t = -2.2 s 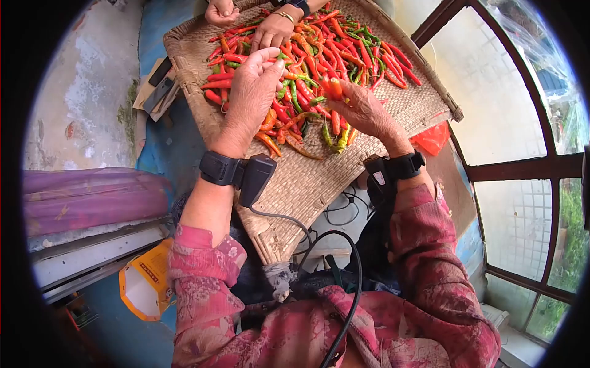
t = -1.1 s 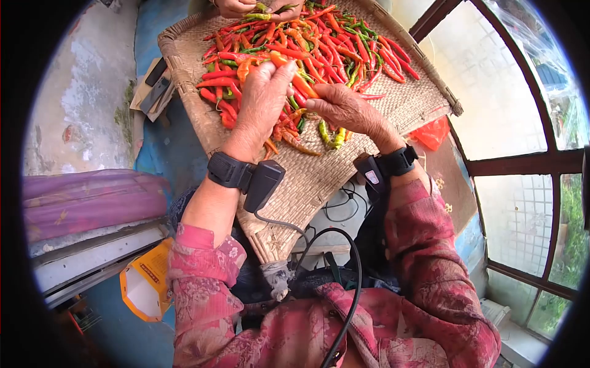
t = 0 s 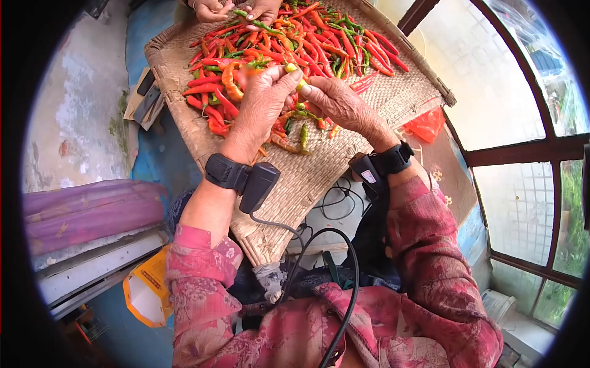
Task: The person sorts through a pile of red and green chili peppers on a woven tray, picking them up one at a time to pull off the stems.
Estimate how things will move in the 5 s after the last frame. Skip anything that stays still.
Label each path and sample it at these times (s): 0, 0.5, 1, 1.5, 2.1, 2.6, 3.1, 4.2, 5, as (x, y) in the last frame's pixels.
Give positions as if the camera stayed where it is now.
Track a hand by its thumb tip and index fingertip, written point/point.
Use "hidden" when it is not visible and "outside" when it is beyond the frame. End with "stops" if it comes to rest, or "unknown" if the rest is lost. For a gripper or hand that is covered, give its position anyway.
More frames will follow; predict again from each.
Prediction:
light green chili: (296, 76) (300, 98) (300, 98) hidden hidden hidden hidden hidden hidden
straight orange-red chili: hidden hidden (327, 89) (317, 75) (313, 132) stops
bright red chili: hidden hidden hidden hidden hidden (354, 81) (313, 69) (247, 65) hidden
slender orange chili: hidden hidden hidden hidden hidden hidden hidden (322, 87) (325, 63)
left hand: (300, 69)/(303, 78) (222, 51)/(215, 47) (254, 61)/(261, 55) (323, 93)/(324, 84) (218, 50)/(222, 49) (236, 51)/(236, 45) (302, 76)/(307, 78) (229, 48)/(235, 48) (309, 88)/(307, 96)
right hand: (302, 92)/(306, 101) (316, 114)/(324, 118) (328, 86)/(333, 94) (310, 86)/(315, 79) (331, 80)/(332, 82) (358, 79)/(356, 73) (305, 83)/(306, 108) (322, 85)/(322, 84) (312, 71)/(314, 79)

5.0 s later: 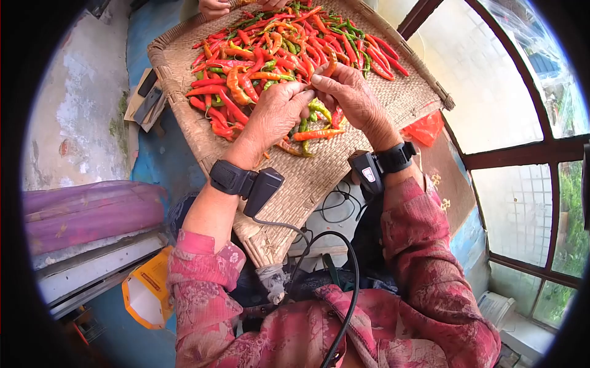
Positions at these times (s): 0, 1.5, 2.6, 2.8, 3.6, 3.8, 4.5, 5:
slender orange chili: (329, 67) (267, 75) hidden hidden hidden hidden hidden hidden
tapered orange chili: hidden hidden (299, 106) (300, 76) (260, 74) (273, 79) (258, 68) hidden
olive green chili: hidden hidden hidden hidden (342, 87) (334, 103) (307, 92) (292, 90)
left hand: (313, 92)/(310, 100) (242, 51)/(231, 44) (272, 70)/(269, 59) (311, 84)/(313, 89) (240, 53)/(227, 48) (258, 59)/(248, 50) (304, 81)/(307, 86) (281, 63)/(285, 75)
right hand: (316, 75)/(318, 83) (323, 118)/(312, 113) (311, 120)/(316, 115) (315, 83)/(310, 106) (353, 85)/(347, 78) (348, 96)/(340, 88) (312, 102)/(316, 104) (312, 122)/(317, 117)

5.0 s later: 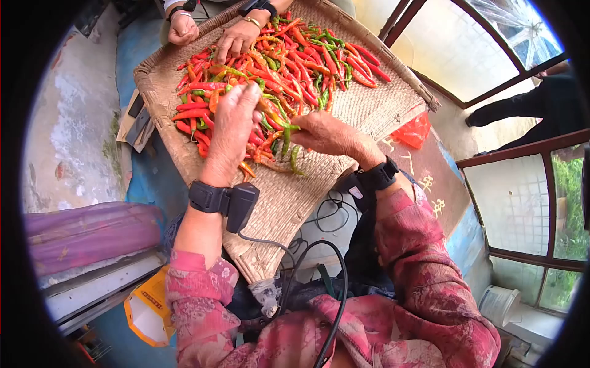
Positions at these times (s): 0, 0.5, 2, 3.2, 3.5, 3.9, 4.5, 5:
orange-red chili: hidden (315, 143) (308, 114) hidden hidden hidden hidden hidden
long red-orange chili: hidden hidden hidden (309, 131) (309, 139) (326, 130) (264, 103) (242, 115)
yellow-green chili: hidden hidden hidden hidden (288, 87) (301, 111) (306, 117) (310, 121)
left hand: (257, 84)/(262, 95) (240, 83)/(235, 75) (265, 93)/(261, 85) (256, 87)/(256, 94) (260, 94)/(256, 94) (268, 139)/(276, 128) (250, 85)/(253, 87) (233, 85)/(237, 89)
right hand: (293, 139)/(299, 133) (323, 131)/(315, 128) (300, 119)/(307, 117) (314, 80)/(315, 82) (308, 119)/(327, 124) (318, 109)/(322, 110) (280, 117)/(288, 136) (317, 119)/(306, 115)

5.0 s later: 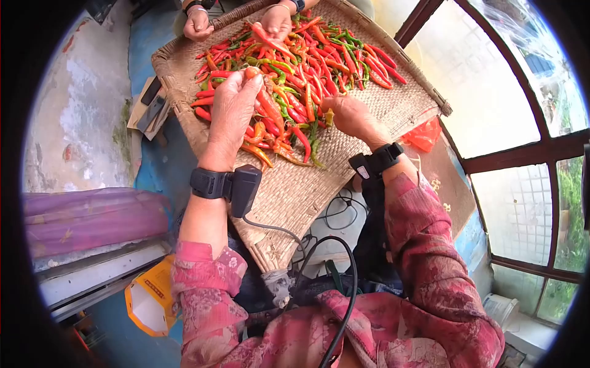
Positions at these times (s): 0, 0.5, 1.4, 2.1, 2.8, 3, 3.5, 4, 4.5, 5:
long red-orange chili: (268, 104) (272, 115) (287, 104) hidden hidden hidden hidden hidden hidden hidden
yellow-green chili: (329, 117) (331, 101) (281, 73) (293, 103) (295, 117) stops
smooth deep red chili: hidden hidden hidden hidden (312, 75) (290, 82) (259, 92) (272, 119) stops
short green chili: hidden hidden hidden hidden hidden hidden hidden (310, 66) (258, 65) (276, 70)
left hand: (261, 74)/(264, 78) (271, 90)/(258, 78) (262, 78)/(253, 65) (287, 87)/(282, 77) (298, 91)/(295, 89) (300, 84)/(303, 91) (237, 66)/(242, 80) (287, 93)/(276, 77) (257, 75)/(253, 83) (269, 84)/(260, 80)
right hand: (336, 115)/(325, 111) (329, 104)/(329, 98) (373, 60)/(382, 55) (336, 77)/(339, 68) (319, 96)/(314, 90) (305, 92)/(303, 101) (329, 88)/(326, 83) (308, 83)/(311, 86) (311, 66)/(309, 73) (294, 82)/(301, 75)

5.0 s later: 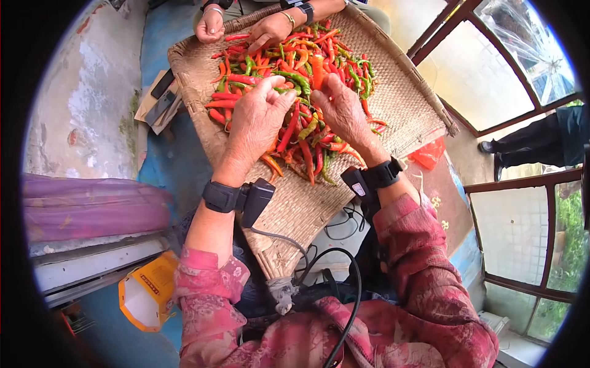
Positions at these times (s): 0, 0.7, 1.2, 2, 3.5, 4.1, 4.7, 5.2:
thick orange chili: (317, 71) (271, 89) hidden hidden hidden hidden hidden hidden
olive-yellow chili: hidden hidden (346, 59) (334, 80) hidden hidden hidden hidden
long glossy red chili: hidden hidden hidden hidden (304, 86) (258, 79) hidden hidden
orange chili: hidden hidden hidden hidden hidden (336, 120) (309, 102) (274, 103)
left hand: (291, 94)/(281, 88) (262, 75)/(257, 70) (295, 94)/(295, 88) (267, 76)/(246, 60) (318, 96)/(320, 101) (260, 74)/(261, 67) (311, 90)/(312, 94) (261, 71)/(247, 63)
right hand: (314, 94)/(321, 88) (317, 97)/(331, 90) (344, 75)/(348, 75) (351, 81)/(347, 98) (322, 105)/(314, 121) (342, 128)/(348, 124) (322, 115)/(320, 133) (350, 126)/(358, 125)

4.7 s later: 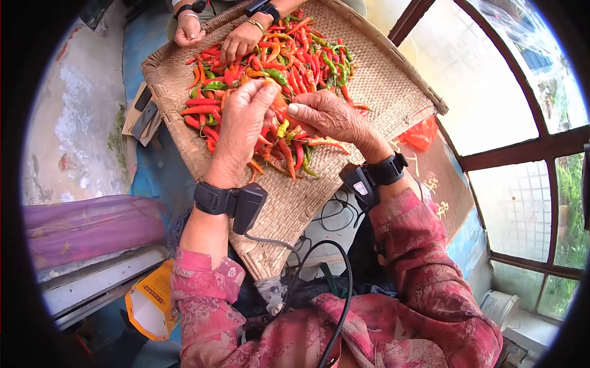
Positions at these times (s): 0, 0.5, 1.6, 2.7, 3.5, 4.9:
yellow-green chili: (282, 128) (282, 128) (282, 128) (282, 128) (288, 126) (282, 94)
orange chili: (276, 96) (242, 103) hidden hidden hidden hidden
long thin red chili: hidden hidden hidden (312, 88) (239, 71) hidden
left hand: (274, 84)/(278, 87) (223, 72)/(211, 66) (227, 69)/(219, 63) (241, 74)/(244, 68) (230, 71)/(215, 65) (267, 90)/(267, 83)
right hand: (288, 108)/(291, 126) (329, 115)/(337, 113) (313, 83)/(318, 85) (316, 91)/(317, 87) (300, 128)/(295, 123) (283, 104)/(284, 97)

